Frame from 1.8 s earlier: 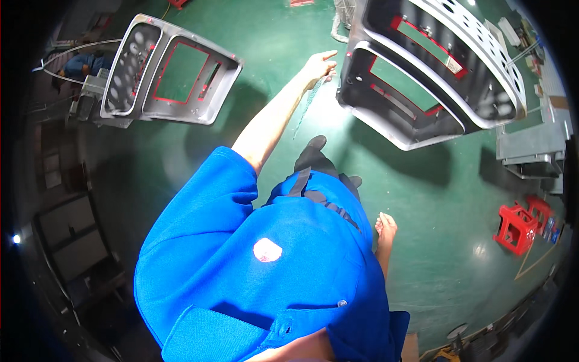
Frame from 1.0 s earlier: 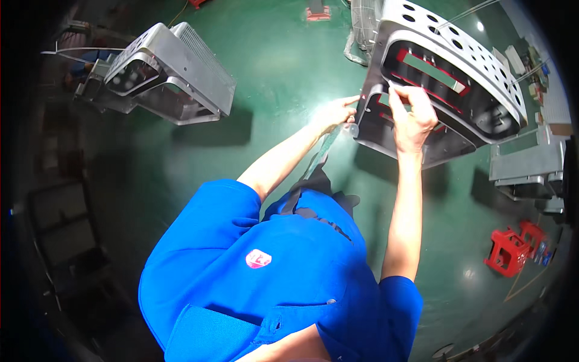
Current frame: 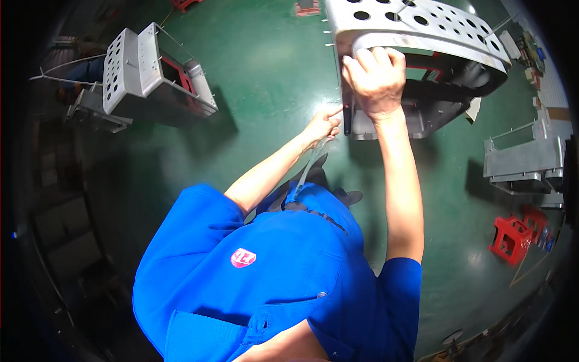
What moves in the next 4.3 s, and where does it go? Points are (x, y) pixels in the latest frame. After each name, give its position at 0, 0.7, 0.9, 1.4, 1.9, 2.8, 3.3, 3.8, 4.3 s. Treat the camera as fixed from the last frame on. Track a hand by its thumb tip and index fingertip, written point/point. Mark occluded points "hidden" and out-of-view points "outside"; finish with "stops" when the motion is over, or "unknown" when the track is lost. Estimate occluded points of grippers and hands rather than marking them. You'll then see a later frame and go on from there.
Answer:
clear sheet of green dot stickers: (310, 165) (312, 168) (317, 175) (324, 196) (322, 204) (338, 210) (339, 210) (339, 210) (368, 225)
gray metal housing with red-taped openings: (416, 65) (404, 75) (405, 83) (400, 102) (385, 110) (376, 102) (373, 98) (378, 86) (404, 95)
left hand: (340, 122)/(341, 107) (341, 122)/(340, 104) (344, 127)/(341, 109) (349, 149)/(343, 132) (346, 158)/(339, 139) (356, 158)/(354, 143) (351, 153)/(351, 160) (348, 151)/(346, 163) (402, 177)/(400, 176)
right hand: (349, 64)/(352, 61) (374, 103)/(376, 90) (394, 160)/(399, 154) (394, 213)/(396, 209) (397, 233)/(397, 234) (401, 236)/(399, 235) (401, 239)/(399, 239) (406, 241)/(404, 240) (426, 227)/(424, 226)

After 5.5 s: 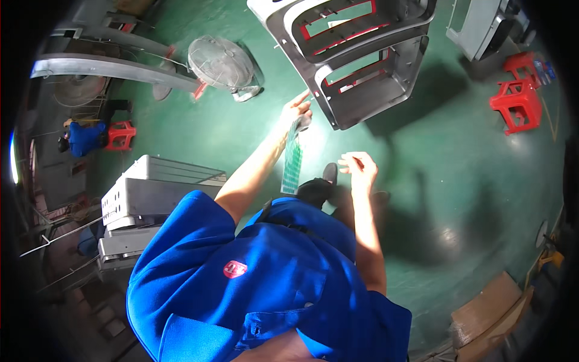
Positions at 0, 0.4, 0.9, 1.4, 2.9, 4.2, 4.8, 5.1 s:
clear sheet of green dot stickers: (292, 161) (300, 162) (341, 171) (347, 176) (358, 167) (349, 168) (362, 168) (364, 164)
gray metal housing with red-taped openings: (351, 56) (347, 56) (342, 41) (331, 54) (356, 62) (338, 65) (331, 56) (327, 51)
small white masking plug: hidden hidden hidden hidden (445, 194) (453, 189) (462, 187) (460, 187)
left hand: (308, 105)/(309, 94) (312, 110)/(309, 97) (332, 119)/(325, 109) (339, 118)/(331, 112) (339, 115)/(342, 120) (324, 120)/(328, 124) (338, 124)/(336, 113) (336, 118)/(339, 121)
right hand: (348, 156)/(348, 155) (361, 174)/(361, 172) (395, 175)/(394, 173) (386, 164)/(386, 164) (447, 196)/(448, 192) (454, 189)/(454, 188) (462, 186)/(462, 186) (460, 187)/(461, 187)

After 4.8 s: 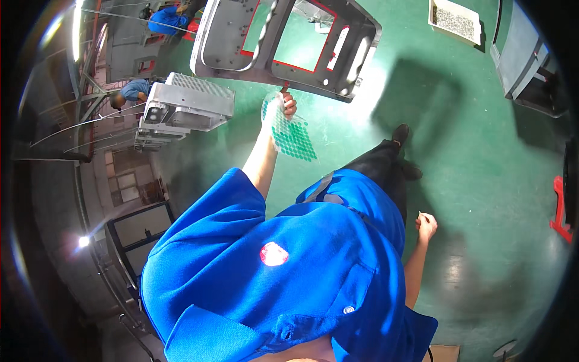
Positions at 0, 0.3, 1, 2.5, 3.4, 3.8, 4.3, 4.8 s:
clear sheet of green dot stickers: (290, 133) (292, 131) (304, 138) (482, 58) (501, 56) (493, 47) (504, 59) (533, 65)
gray metal housing with red-taped openings: (286, 43) (281, 40) (273, 19) stops
left hand: (283, 95)/(288, 86) (282, 90)/(283, 93) (297, 95)/(300, 99) unknown

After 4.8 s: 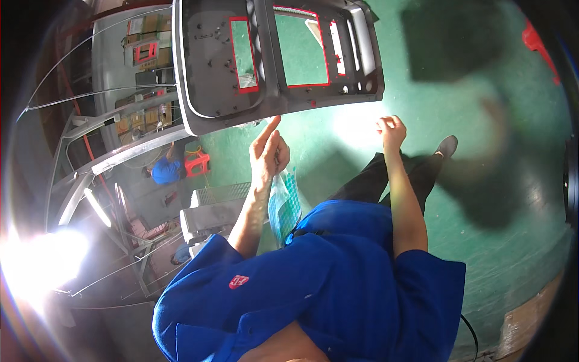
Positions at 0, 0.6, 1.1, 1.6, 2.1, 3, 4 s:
clear sheet of green dot stickers: (284, 205) (283, 200) (283, 198) (282, 195) (283, 201) (297, 208) (308, 215)
gray metal housing with red-taped openings: (276, 59) (271, 69) (270, 72) (272, 65) (271, 51) (262, 50) (270, 44)
left hand: (274, 132)/(279, 117) (276, 133)/(281, 119) (275, 135)/(280, 122) (273, 136)/(280, 124) (265, 134)/(272, 127) (267, 137)/(275, 126) (287, 141)/(278, 135)
right hand: (378, 117)/(379, 118) (379, 98)/(380, 98) (378, 99)/(379, 98) (374, 104)/(375, 104) (391, 117)/(392, 117) (268, 139)/(268, 137) (280, 155)/(276, 151)

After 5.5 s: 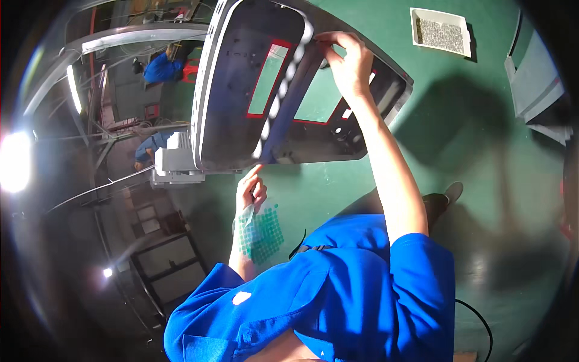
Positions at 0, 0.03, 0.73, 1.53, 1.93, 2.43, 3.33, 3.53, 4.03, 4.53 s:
clear sheet of green dot stickers: (260, 233) (260, 232) (261, 235) (297, 233) (357, 184) (365, 175) (271, 195) (266, 174) (271, 180) (273, 186)
gray metal housing with red-taped openings: (294, 86) (294, 85) (282, 84) (261, 90) (274, 96) (283, 94) (290, 109) (296, 107) (295, 109) (276, 100)
left hand: (254, 176)/(262, 164) (254, 176)/(262, 164) (257, 177)/(264, 164) (296, 165)/(316, 159) (341, 116)/(364, 120) (347, 107)/(367, 120) (256, 150)/(254, 138) (252, 136)/(249, 125) (255, 139)/(252, 129) (257, 144)/(256, 135)
right hand: (325, 45)/(323, 37) (324, 45)/(321, 38) (308, 46)/(308, 41) (305, 151)/(306, 145) (351, 126)/(350, 121) (358, 116)/(358, 111) (319, 78)/(322, 71) (310, 86)/(313, 81) (311, 87)/(312, 81) (290, 47)/(289, 42)

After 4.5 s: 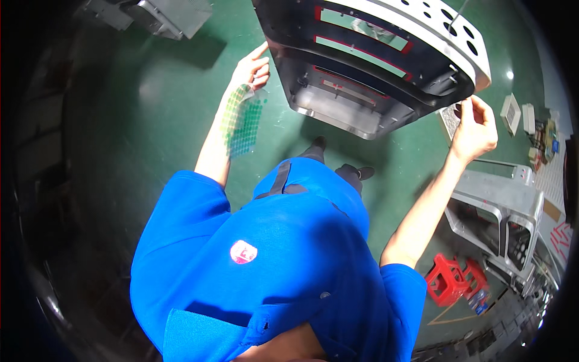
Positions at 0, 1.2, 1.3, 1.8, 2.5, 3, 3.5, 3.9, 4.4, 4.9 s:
clear sheet of green dot stickers: (243, 122) (247, 129) (248, 129) (249, 126) (249, 129) (247, 127) (253, 130) (254, 120) (256, 121) (250, 123)
gray metal housing with red-taped openings: (366, 62) (320, 9) (316, 9) (321, 11) (313, 9) (306, 25) (283, 15) outside outside (263, 2)
left hand: (267, 59)/(268, 44) (256, 60)/(255, 50) (256, 61)/(256, 51) (259, 59)/(259, 51) (260, 60)/(257, 50) (256, 58)/(256, 46) (251, 58)/(255, 48) (263, 57)/(265, 49) (266, 68)/(266, 59) (254, 82)/(252, 71)
right hand: (467, 96)/(471, 95) outside outside outside (427, 68)/(416, 67) (348, 111)/(344, 110) (256, 76)/(259, 72) (266, 72)/(269, 68) (315, 21)/(315, 16) outside

